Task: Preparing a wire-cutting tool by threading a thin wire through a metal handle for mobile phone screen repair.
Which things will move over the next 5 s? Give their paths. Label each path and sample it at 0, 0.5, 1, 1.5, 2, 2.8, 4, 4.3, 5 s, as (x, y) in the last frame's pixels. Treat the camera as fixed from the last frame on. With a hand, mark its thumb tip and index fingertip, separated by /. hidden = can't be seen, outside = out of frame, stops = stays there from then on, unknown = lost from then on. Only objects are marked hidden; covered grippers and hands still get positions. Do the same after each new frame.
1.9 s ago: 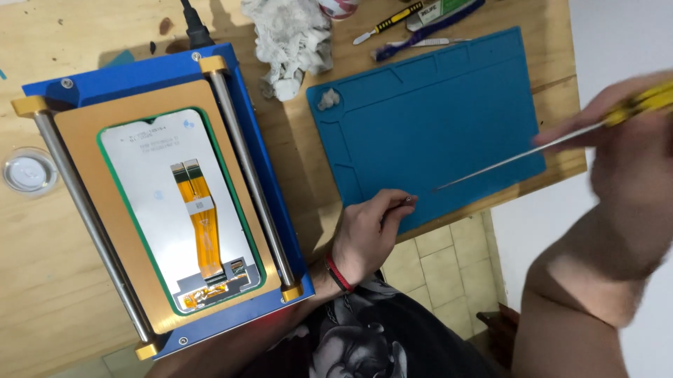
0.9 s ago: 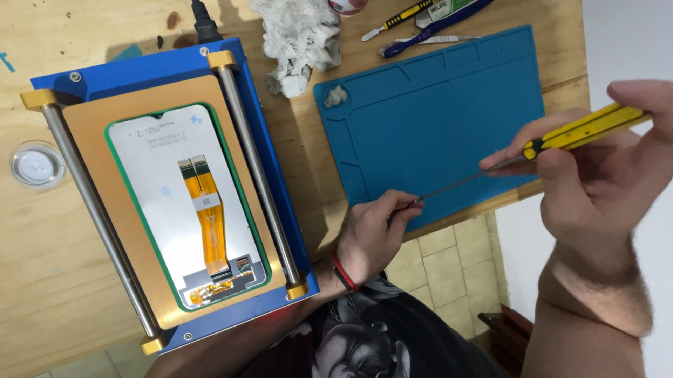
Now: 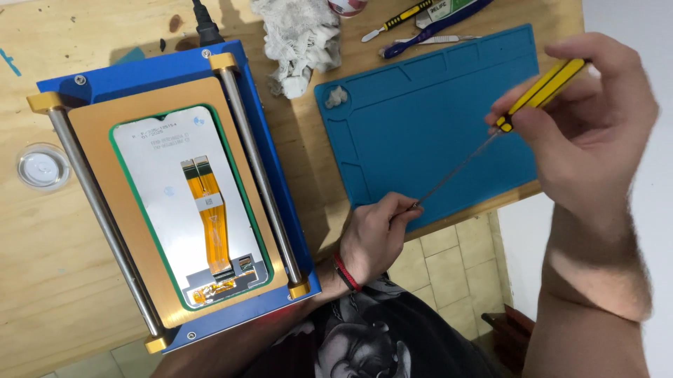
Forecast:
yellow and black screwdriver: (503, 127) (508, 127) (628, 138) (461, 196) (475, 191) (471, 186) (465, 192) (467, 195) (461, 223)
slim silver metal handle: (413, 206) (413, 206) (411, 206) hidden hidden (423, 212) (424, 215) (424, 214) (386, 236)
left hand: (414, 209)/(416, 207) (412, 207)/(415, 205) (416, 209)/(417, 205) (416, 211)/(418, 206) (422, 218)/(415, 216) (419, 213)/(429, 229) (420, 214)/(438, 224) (422, 215)/(438, 239) (425, 224)/(386, 251)
right hand: (518, 98)/(547, 50) (541, 104)/(572, 61) (580, 133)/(575, 116) (420, 208)/(419, 200) (431, 200)/(435, 203) (436, 201)/(426, 195) (427, 204)/(420, 203) (428, 204)/(420, 200) (436, 247)/(428, 239)

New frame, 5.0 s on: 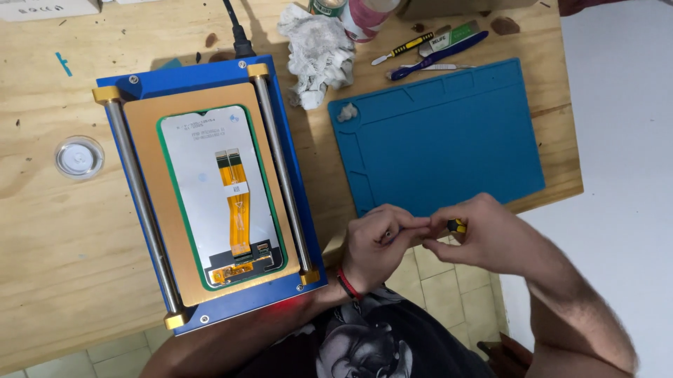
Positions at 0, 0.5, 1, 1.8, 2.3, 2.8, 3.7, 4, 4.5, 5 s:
yellow and black screwdriver: (456, 226) (463, 231) (461, 248) (531, 173) hidden hidden outside outside outside outside
small round wire spool: (79, 158) (79, 158) (79, 158) (79, 158) (79, 158) (79, 158) (79, 158) (70, 148) (12, 155) outside
slim silver metal handle: (387, 234) (403, 251) hidden hidden hidden (62, 221) hidden hidden hidden hidden
left hand: (423, 224)/(387, 248) (428, 240)/(407, 256) (439, 268)/(441, 260) (427, 257)/(407, 261) (327, 354)/(341, 353) (59, 225)/(50, 222) (75, 179)/(37, 168) (97, 154)/(52, 133) (24, 140)/(25, 138) outside
right hand: (433, 249)/(426, 241) (432, 247)/(425, 246) (430, 266)/(425, 249) (469, 162)/(472, 161) (466, 160)/(469, 157) (135, 151)/(78, 131) (24, 76)/(26, 45) (113, 48)/(61, 3) (84, 81)/(78, 63) outside/(11, 133)

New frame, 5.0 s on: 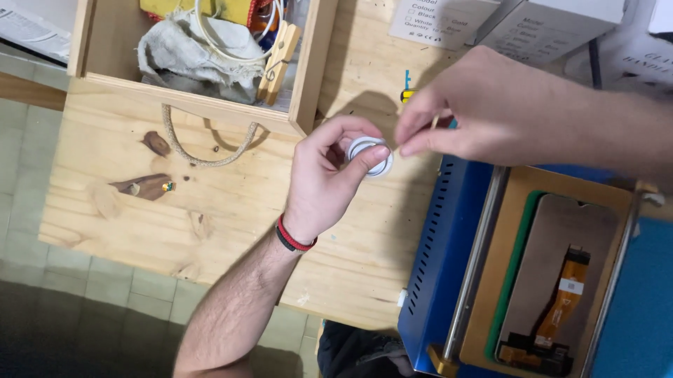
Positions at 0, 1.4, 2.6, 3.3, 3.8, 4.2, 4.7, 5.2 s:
small round wire spool: (369, 156) (327, 176) (317, 187) stops
left hand: (388, 149)/(378, 139) (359, 139)/(364, 135) (350, 147)/(350, 146) stops
right hand: (399, 151)/(398, 143) (414, 117)/(407, 118) (386, 129)/(388, 124) (381, 143)/(381, 132) (382, 139)/(382, 117) (385, 132)/(377, 126) (387, 139)/(377, 120) (377, 149)/(370, 130)

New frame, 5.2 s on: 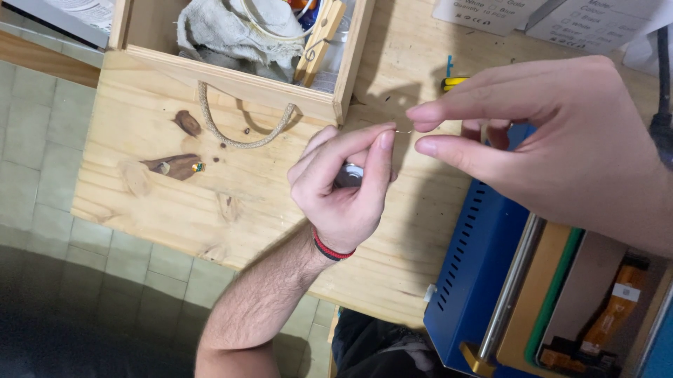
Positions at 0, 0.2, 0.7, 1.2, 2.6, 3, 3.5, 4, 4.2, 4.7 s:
small round wire spool: (350, 174) (352, 176) (349, 174) (351, 174) (387, 194) (385, 207) (383, 218) (381, 222) stops
left hand: (387, 133)/(388, 131) (390, 133)/(390, 133) (384, 130)/(384, 129) (386, 130)/(386, 130) (413, 142)/(429, 145) (412, 153)/(431, 168) (413, 170)/(429, 201) (416, 178)/(432, 207) (417, 180)/(430, 208) (420, 186)/(433, 211)
right hand: (419, 138)/(413, 118) (415, 139)/(416, 127) (431, 122)/(421, 78) (417, 129)/(413, 113) (444, 118)/(430, 131) (441, 131)/(422, 136) (438, 138)/(419, 141) (422, 169)/(417, 164) (430, 161)/(420, 159) (429, 163)/(424, 159)

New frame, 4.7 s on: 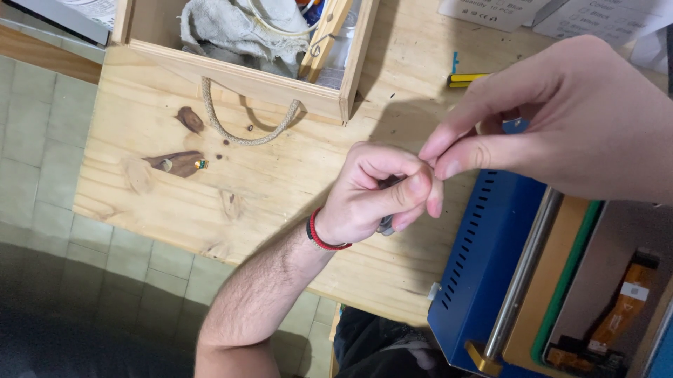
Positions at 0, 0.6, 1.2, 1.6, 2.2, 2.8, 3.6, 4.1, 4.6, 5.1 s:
small round wire spool: (386, 224) (385, 220) (385, 219) (384, 217) (389, 226) (390, 244) (359, 175) (369, 188) (377, 201) (378, 204)
slim silver metal handle: hidden hidden hidden hidden hidden hidden (359, 214) (423, 257) (492, 113) (470, 118)
left hand: (425, 185)/(437, 210) (421, 174)/(436, 202) (423, 173)/(437, 203) (422, 170)/(435, 200) (426, 193)/(443, 213) (429, 254)/(438, 253) (369, 98)/(399, 125) (392, 129)/(411, 142) (402, 144)/(421, 163) (408, 148)/(424, 169)
right hand: (433, 161)/(429, 157) (432, 168)/(415, 161) (436, 159)/(423, 147) (424, 164)/(419, 165) (424, 174)/(429, 185) (415, 239)/(425, 218) (377, 214)/(376, 200) (419, 270)/(410, 275) (488, 111)/(479, 96) (465, 116)/(460, 107)

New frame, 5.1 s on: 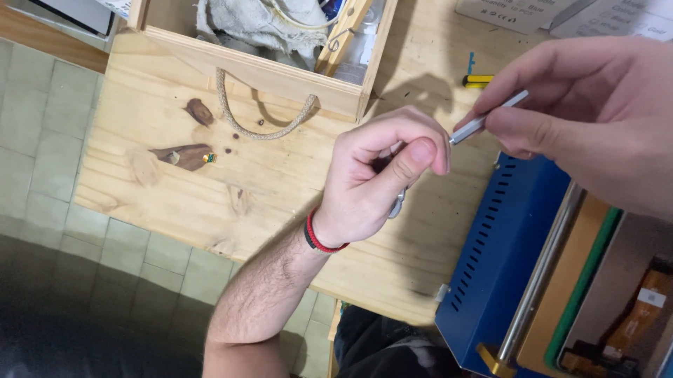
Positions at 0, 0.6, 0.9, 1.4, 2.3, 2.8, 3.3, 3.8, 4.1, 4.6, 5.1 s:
small round wire spool: (395, 202) (393, 201) (398, 203) (397, 199) (396, 183) (392, 170) (388, 157) (371, 158) (388, 168) (594, 275) hidden
slim silver metal handle: (488, 118) (490, 117) (489, 126) (484, 130) (479, 110) (449, 141) (437, 133) (418, 131) (440, 142) outside (487, 186)
left hand: (430, 146)/(443, 168) (434, 145)/(443, 171) (434, 152)/(448, 180) (430, 146)/(447, 171) (372, 142)/(449, 107) (451, 150)/(448, 114) (450, 134)/(439, 113) (439, 134)/(419, 122) (471, 150)/(444, 144) outside (494, 195)/(481, 191)
right hand: (483, 116)/(477, 107) (483, 118)/(478, 106) (481, 127)/(476, 110) (475, 134)/(469, 116) (475, 111)/(461, 108) (456, 114)/(446, 140) (425, 144)/(431, 149) (428, 171)/(437, 185) (526, 150)/(548, 189) outside (539, 187)/(519, 190)

